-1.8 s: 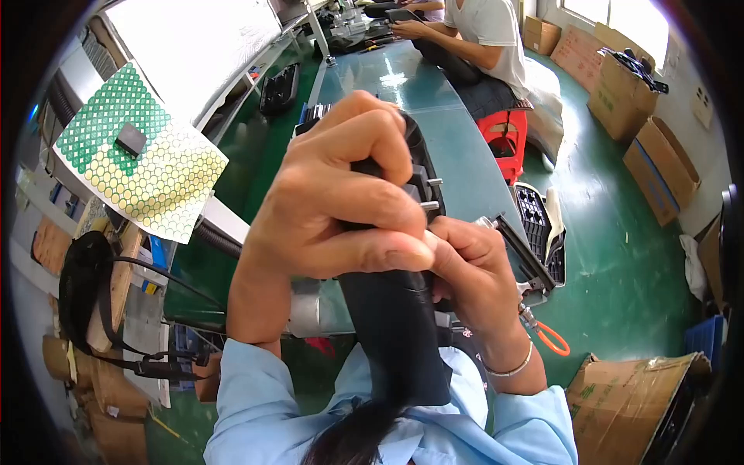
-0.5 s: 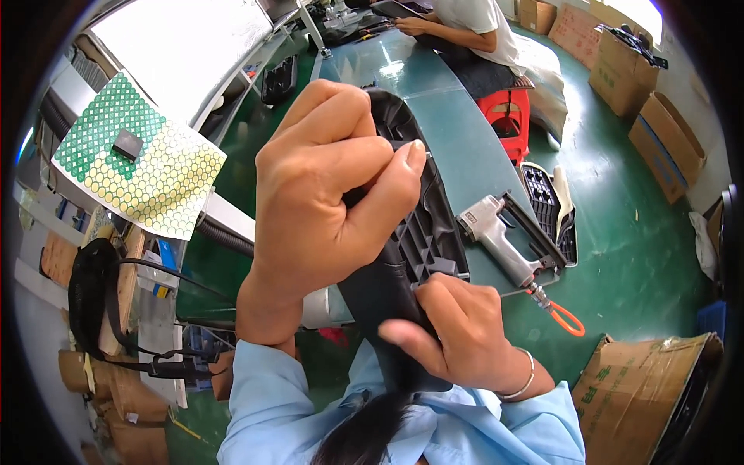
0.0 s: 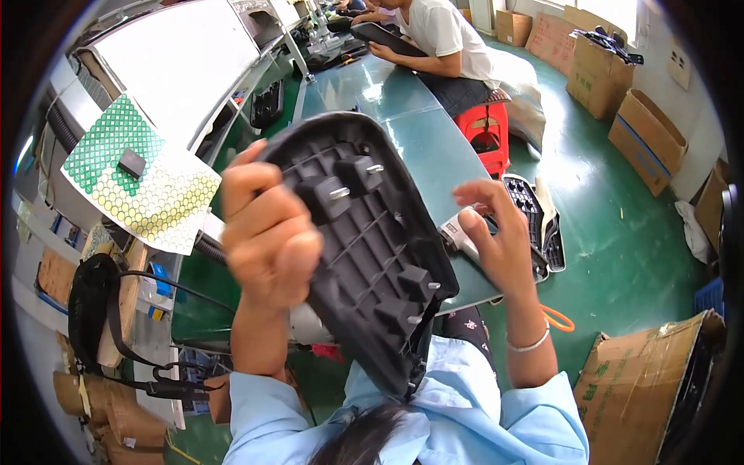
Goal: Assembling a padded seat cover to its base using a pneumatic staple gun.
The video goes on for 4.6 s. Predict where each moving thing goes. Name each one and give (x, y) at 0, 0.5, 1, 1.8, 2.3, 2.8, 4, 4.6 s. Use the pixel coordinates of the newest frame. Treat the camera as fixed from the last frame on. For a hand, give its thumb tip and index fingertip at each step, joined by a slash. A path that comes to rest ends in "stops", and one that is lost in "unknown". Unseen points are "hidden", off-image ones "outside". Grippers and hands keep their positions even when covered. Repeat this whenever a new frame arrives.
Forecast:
black padded seat with ribbed plastic base: (355, 242) (348, 241) (390, 176) (451, 260) (459, 269) (452, 276) (427, 277) (452, 258)
gray pneumatic staple gun: (479, 242) (479, 242) (501, 237) (587, 288) (558, 278) (559, 291) (525, 317) (549, 292)
left hand: (322, 236)/(306, 241) (279, 217)/(275, 179) (307, 43)/(330, 44) (499, 201)/(516, 176) (509, 208)/(525, 176) (513, 209)/(525, 177) (387, 294)/(412, 221) (443, 249)/(464, 202)
right hand: (447, 224)/(456, 195) (429, 261)/(413, 228) (493, 252)/(502, 223) (578, 307)/(581, 306) (567, 297)/(569, 271) (550, 314)/(557, 311) (512, 344)/(516, 333) (539, 318)/(544, 316)

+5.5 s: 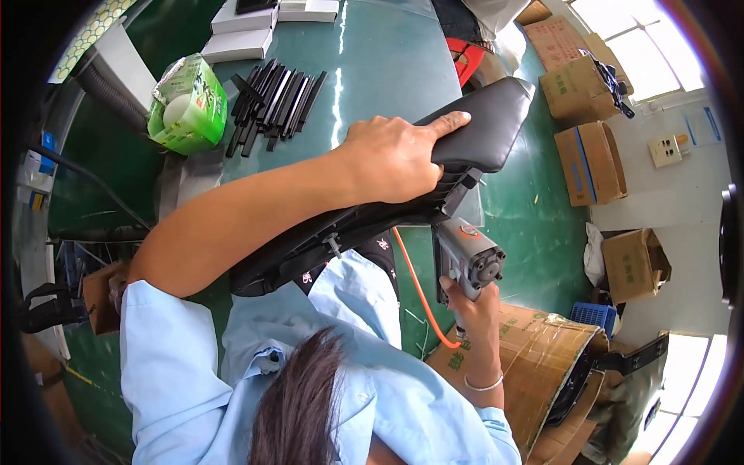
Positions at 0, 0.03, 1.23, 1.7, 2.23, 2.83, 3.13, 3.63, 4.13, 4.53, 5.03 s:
black padded seat with ribbed plastic base: (395, 203) (393, 204) (375, 184) (398, 158) stops
gray pneumatic staple gun: (467, 258) (466, 258) (451, 269) (549, 239) (544, 216) (543, 224) (552, 226) (590, 239) (639, 255) (562, 223) (522, 238)
dark strip of staples: hidden hidden hidden hidden hidden hidden (260, 80) (520, 189) hidden hidden hidden
left hand: (428, 170)/(456, 122) (425, 169)/(453, 121) (431, 122)/(433, 87) (480, 229)/(476, 187) (476, 216)/(473, 164) (248, 75)/(244, 80) (254, 67)/(249, 62) (516, 195)/(508, 186) (581, 204)/(567, 179) (505, 158)/(499, 124) (404, 131)/(407, 102)
right hand: (443, 284)/(449, 281) (441, 285)/(448, 281) (429, 304)/(439, 273) (515, 264)/(515, 224) (507, 229)/(506, 201) (520, 237)/(512, 225) (528, 239)/(525, 223) (566, 271)/(548, 213) (594, 264)/(599, 221) (514, 227)/(528, 203) (496, 256)/(499, 241)

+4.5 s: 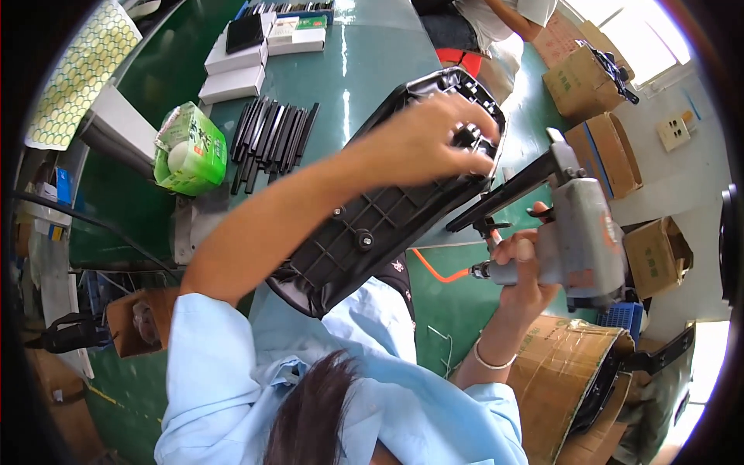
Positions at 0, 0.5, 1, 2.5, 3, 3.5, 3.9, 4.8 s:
black padded seat with ribbed plastic base: (384, 195) (391, 187) (401, 205) (417, 176) (423, 182) (421, 178) (424, 110) (355, 114)
gray pneumatic staple gun: (564, 230) (525, 249) (478, 267) (448, 285) (426, 285) (408, 288) (452, 287) (427, 294)
left hand: (492, 170)/(486, 135) (394, 155)/(399, 123) (411, 175)/(438, 128) (438, 130)/(466, 92) (441, 137)/(478, 101) (441, 136)/(474, 101) (399, 85)/(395, 28) (327, 106)/(282, 56)
right hand: (512, 240)/(528, 212) (499, 271)/(502, 254) (457, 293)/(462, 286) (426, 321)/(436, 303) (405, 314)/(413, 289) (390, 322)/(397, 295) (427, 320)/(435, 299) (411, 322)/(405, 304)

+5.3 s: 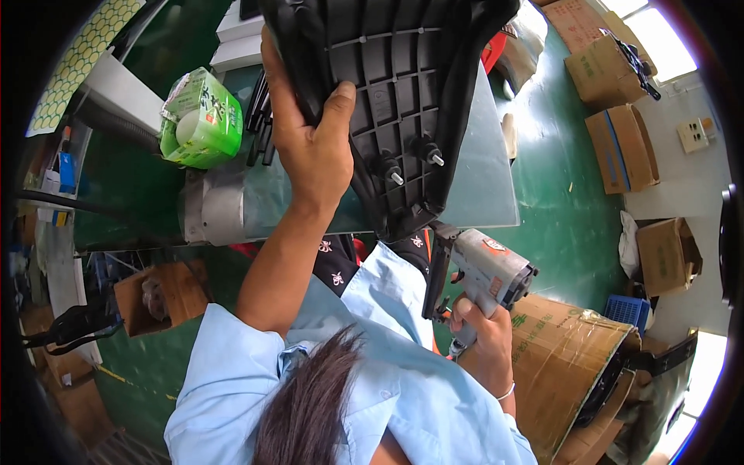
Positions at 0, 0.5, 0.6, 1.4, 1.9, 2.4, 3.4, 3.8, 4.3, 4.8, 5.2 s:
black padded seat with ribbed plastic base: (393, 79) (415, 78) (402, 79) (309, 39) (270, 49) (363, 109) (332, 128) (330, 133) (367, 167) (396, 167) (394, 173)
gray pneumatic staple gun: (479, 276) (471, 271) (462, 275) (477, 249) (476, 247) (532, 253) (492, 239) (468, 244) (488, 253) (494, 283) (491, 275)
left hand: (355, 86)/(282, 32) (371, 83)/(306, 25) (362, 82)/(290, 30) (321, 143)/(311, 94) unknown
right hand: (457, 307)/(461, 280) (454, 298)/(457, 273) (447, 302)/(442, 281) (471, 265)/(455, 255) (463, 266)/(452, 261) (516, 267)/(507, 251) (475, 269)/(470, 252) (453, 278)/(451, 263) (471, 283)/(477, 256) (475, 310)/(484, 286) (465, 306)/(474, 274)

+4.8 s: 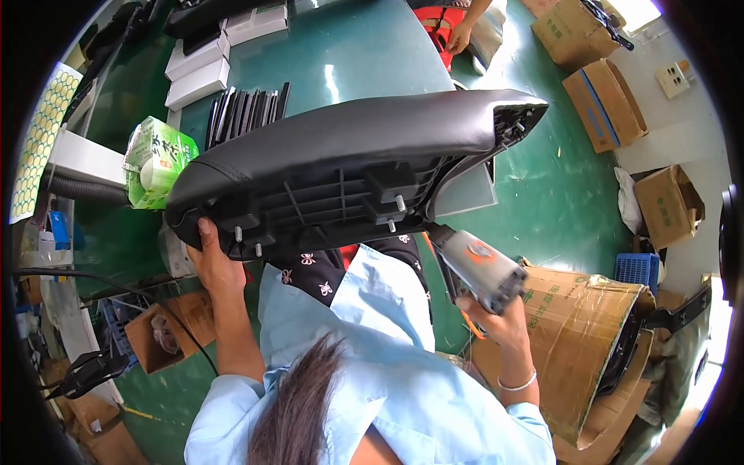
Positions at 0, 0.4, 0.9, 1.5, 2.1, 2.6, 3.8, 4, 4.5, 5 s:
black padded seat with ribbed plastic base: (355, 169) (354, 176) (367, 178) (374, 180) (362, 191) (396, 153) (422, 100) (439, 97) (417, 100) (391, 102)
gray pneumatic staple gun: (477, 270) (472, 262) (451, 271) (431, 284) (416, 294) (407, 295) (463, 264) (471, 256) (464, 253) (446, 266)
left hand: (200, 223)/(193, 199) (215, 242)/(208, 222) (255, 263)/(239, 236) (301, 268)/(261, 229) (255, 205)/(281, 135) (496, 62)/(479, 70) outside outside outside outside
right hand: (460, 302)/(468, 274) (447, 300)/(454, 264) (425, 309)/(434, 279) (407, 327)/(418, 293) (396, 340)/(403, 310) (403, 337)/(399, 303) (437, 292)/(446, 279) (443, 286)/(453, 274) (437, 284)/(447, 276) (421, 297)/(428, 285)

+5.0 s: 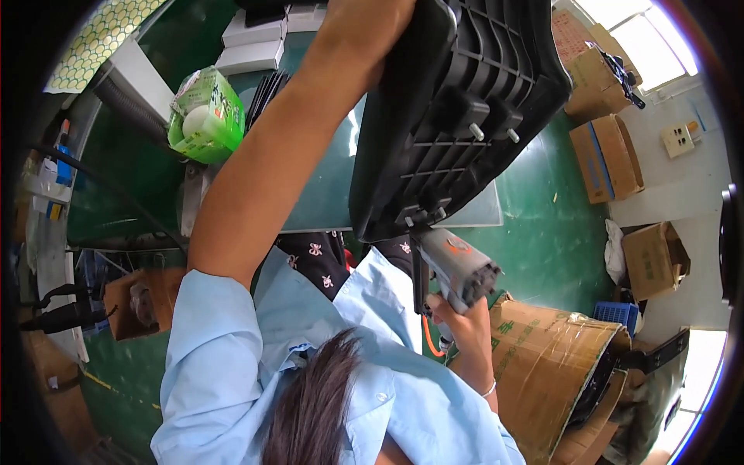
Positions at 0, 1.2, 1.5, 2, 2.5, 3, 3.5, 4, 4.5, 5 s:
black padded seat with ribbed plastic base: (459, 110) (383, 108) (377, 101) (321, 70) (342, 69) (336, 167) (335, 165) (307, 198) stops
gray pneumatic staple gun: (453, 270) (440, 274) (447, 276) (447, 255) (498, 263) (477, 153) (471, 147) hidden hidden hidden
left hand: outside outside (243, 14)/(272, 8) (222, 95)/(249, 54) (211, 30)/(242, 13) (329, 69)/(340, 86) unknown
right hand: (430, 292)/(435, 284) (420, 305)/(425, 282) (425, 309)/(431, 285) (447, 274)/(425, 261) (490, 280)/(484, 260) (456, 162)/(478, 142) (436, 70)/(450, 41) unknown

